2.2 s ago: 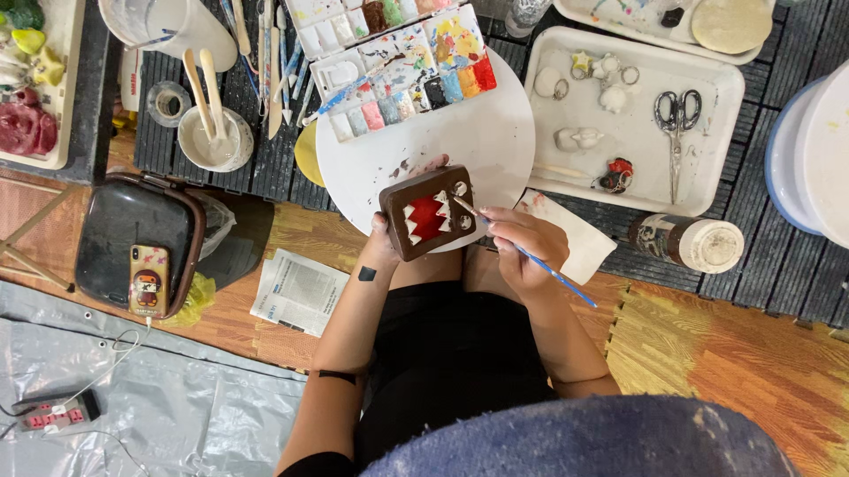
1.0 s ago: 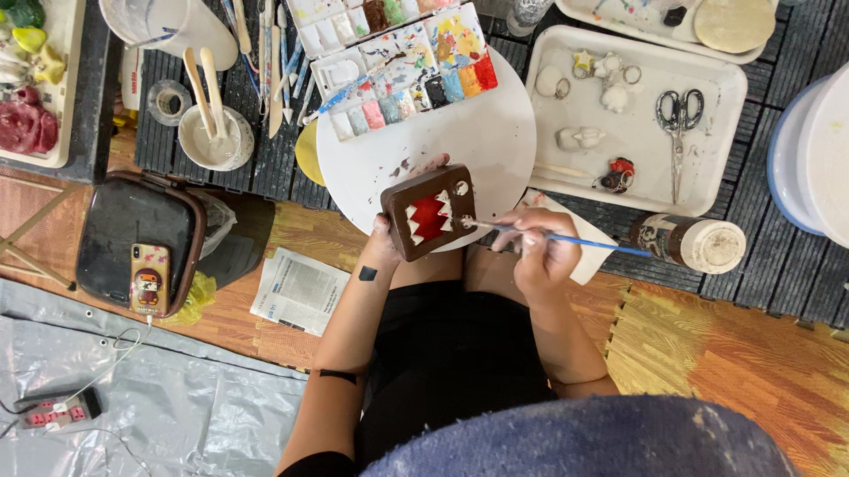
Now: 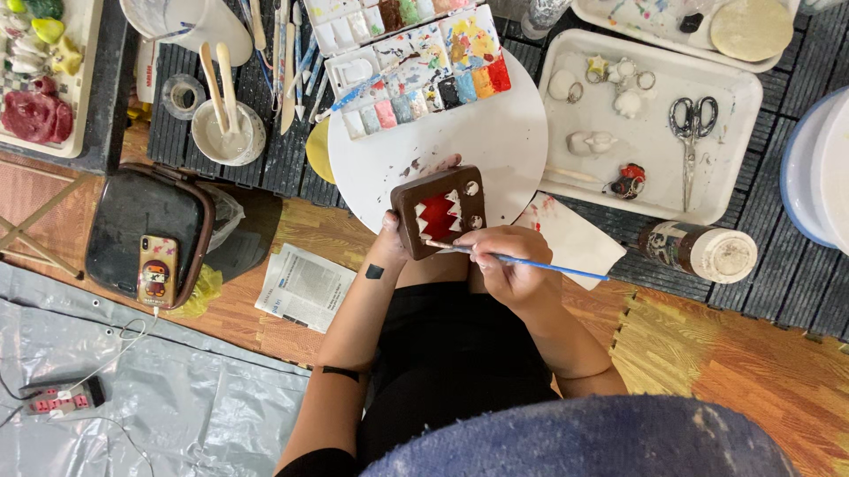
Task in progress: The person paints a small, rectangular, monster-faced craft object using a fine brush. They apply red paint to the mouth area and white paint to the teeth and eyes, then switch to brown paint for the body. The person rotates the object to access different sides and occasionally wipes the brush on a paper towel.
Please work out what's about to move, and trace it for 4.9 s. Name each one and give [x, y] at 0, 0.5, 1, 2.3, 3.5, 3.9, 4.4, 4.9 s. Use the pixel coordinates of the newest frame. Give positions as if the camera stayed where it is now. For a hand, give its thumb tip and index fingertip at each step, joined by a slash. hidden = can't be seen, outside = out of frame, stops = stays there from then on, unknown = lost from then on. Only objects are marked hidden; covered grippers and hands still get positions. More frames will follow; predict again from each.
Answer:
brown monster-faced craft block: [438, 212] [438, 211] [439, 213] [437, 211] [436, 204] [415, 190] [410, 201] [418, 211]
fine blue-handled paintbrush: [517, 260] [515, 271] [537, 258] [606, 220] [567, 224] [567, 108] [538, 59] [443, 25]
left hand: [384, 217]/[452, 160] [386, 216]/[452, 159] [388, 217]/[454, 161] [382, 216]/[454, 160] [373, 199]/[443, 158] [354, 172]/[443, 154] [344, 174]/[444, 179] [349, 179]/[453, 194]
right hand: [478, 248]/[481, 243] [475, 256]/[481, 251] [499, 252]/[496, 244] [591, 214]/[594, 204] [527, 207]/[537, 198] [555, 103]/[559, 98] [529, 55]/[533, 50] [435, 25]/[437, 18]

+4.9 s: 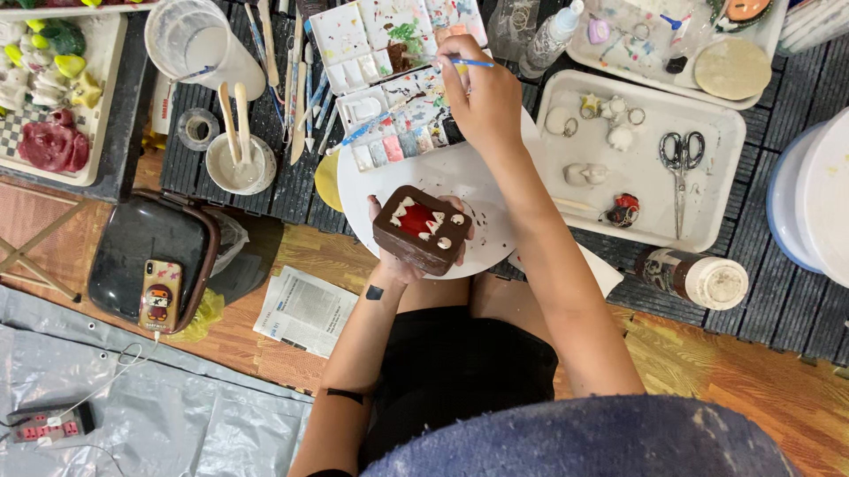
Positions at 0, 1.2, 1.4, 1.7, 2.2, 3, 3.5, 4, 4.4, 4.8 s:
brown monster-faced craft block: [422, 229] [422, 226] [427, 226] [429, 226] [427, 228] [423, 230] [426, 230] [430, 235] [432, 242] [440, 248]
fine blue-handled paintbrush: [448, 61] [510, 227] [506, 226] [496, 233] [495, 229] [496, 226] [496, 230] [518, 226] [520, 233] [544, 243]
left hand: [357, 198]/[455, 214] [377, 182]/[463, 214] [380, 181]/[464, 211] [383, 179]/[469, 207] [384, 180]/[467, 208] [382, 179]/[469, 211] [383, 179]/[471, 216] [395, 179]/[466, 205] [401, 186]/[470, 223] [403, 193]/[471, 221]
right hand: [441, 61]/[443, 54] [499, 220]/[498, 218] [490, 220]/[491, 215] [480, 227]/[484, 222] [478, 222]/[480, 219] [481, 213]/[483, 214] [481, 222]/[484, 222] [498, 219]/[499, 222] [506, 226]/[505, 230] [526, 230]/[519, 232]

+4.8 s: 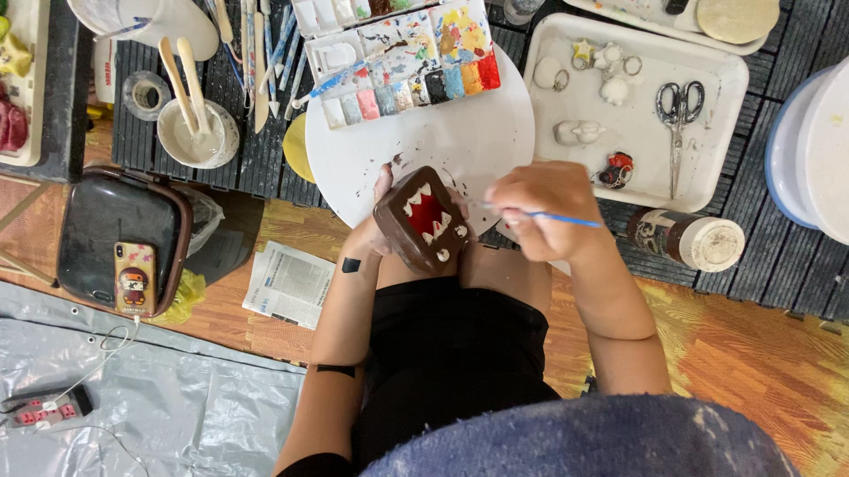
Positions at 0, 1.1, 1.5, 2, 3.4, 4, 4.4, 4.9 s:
brown monster-faced craft block: [422, 220] [432, 241] [446, 217] [451, 216] [455, 216] [457, 215] [453, 207] [411, 182]
fine blue-handled paintbrush: [531, 213] [598, 240] [578, 247] [552, 251] [547, 249] [560, 245] [587, 231] [567, 226]
left hand: [378, 162]/[453, 188] [393, 257]/[462, 194] [450, 279]/[440, 172] [454, 278]/[435, 160] [455, 276]/[440, 160] [455, 275]/[442, 162] [471, 260]/[439, 165] [450, 208]/[363, 150]
right hand: [510, 201]/[503, 203] [609, 236]/[586, 230] [590, 246]/[570, 238] [548, 244]/[535, 239] [537, 237]/[530, 237] [556, 233]/[544, 234] [593, 231]/[589, 223] [573, 230]/[570, 220]

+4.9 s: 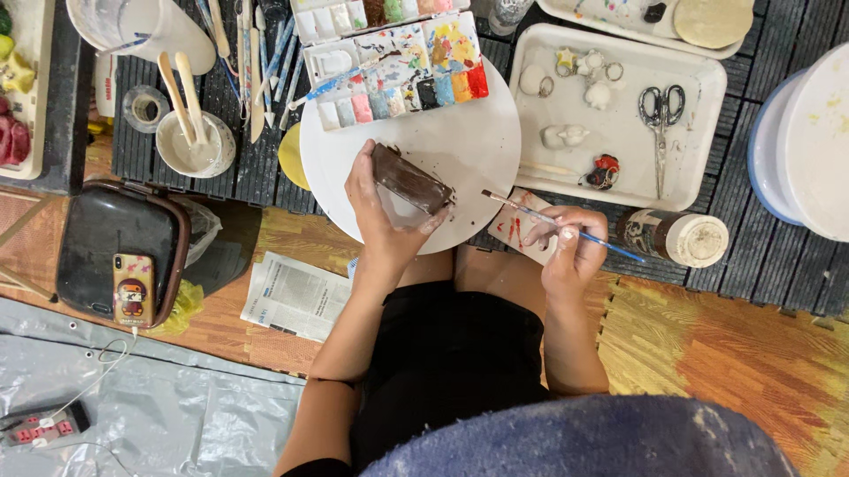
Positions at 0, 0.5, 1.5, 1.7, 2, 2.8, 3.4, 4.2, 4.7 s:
fine blue-handled paintbrush: [562, 227] [530, 210] [550, 113] [471, 30] [427, 2] [499, 163] [495, 161] [496, 101] [525, 143]
left hand: [448, 210]/[363, 153] [450, 215]/[358, 159] [448, 215]/[351, 159] [441, 227]/[359, 162] [436, 230]/[352, 164] [406, 214]/[375, 190] [413, 217]/[386, 191] stops
right hand: [569, 229]/[565, 221] [529, 209]/[522, 201] [537, 106]/[538, 99] [477, 33]/[474, 24] [424, 2]/outside [493, 158]/[500, 154] [486, 160]/[493, 155] [492, 95]/[495, 94] [518, 137]/[522, 133]

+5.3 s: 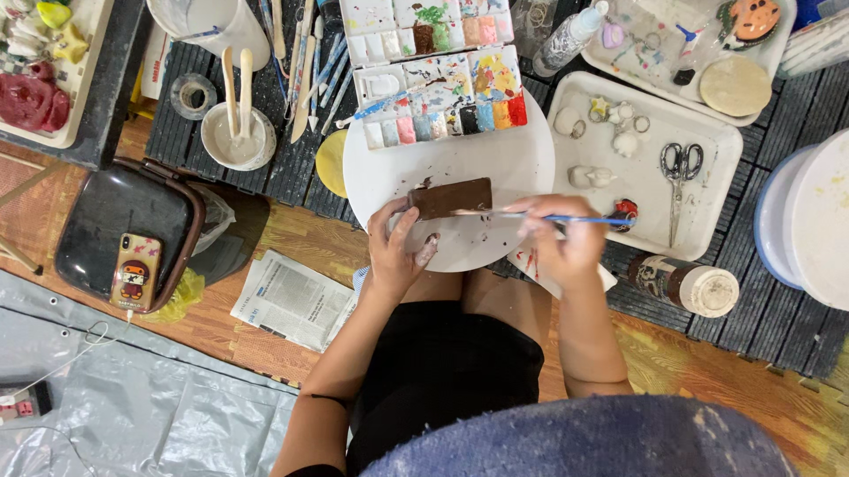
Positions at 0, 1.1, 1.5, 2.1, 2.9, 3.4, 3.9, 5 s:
fine blue-handled paintbrush: [544, 217] [582, 232] [567, 241] [550, 255] [539, 246] [538, 254] [543, 261] [549, 256]
right hand: [533, 213]/[538, 208] [580, 229]/[588, 225] [564, 237]/[574, 236] [542, 243]/[547, 252] [522, 235]/[543, 241] [518, 240]/[541, 248] [525, 248]/[550, 255] [543, 246]/[549, 243]

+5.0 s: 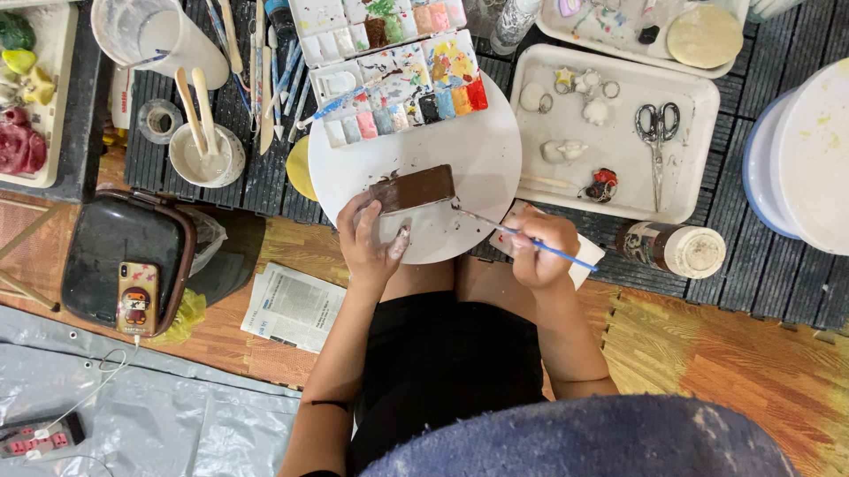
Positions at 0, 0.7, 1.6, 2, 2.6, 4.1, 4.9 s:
fine blue-handled paintbrush: [525, 237] [510, 249] [527, 241] [518, 247] [521, 244] [520, 83] [479, 249]
right hand: [518, 228]/[523, 224] [498, 235]/[512, 238] [513, 233]/[524, 235] [501, 231]/[514, 236] [512, 231]/[525, 235] [521, 90]/[521, 78] [476, 245]/[477, 241]

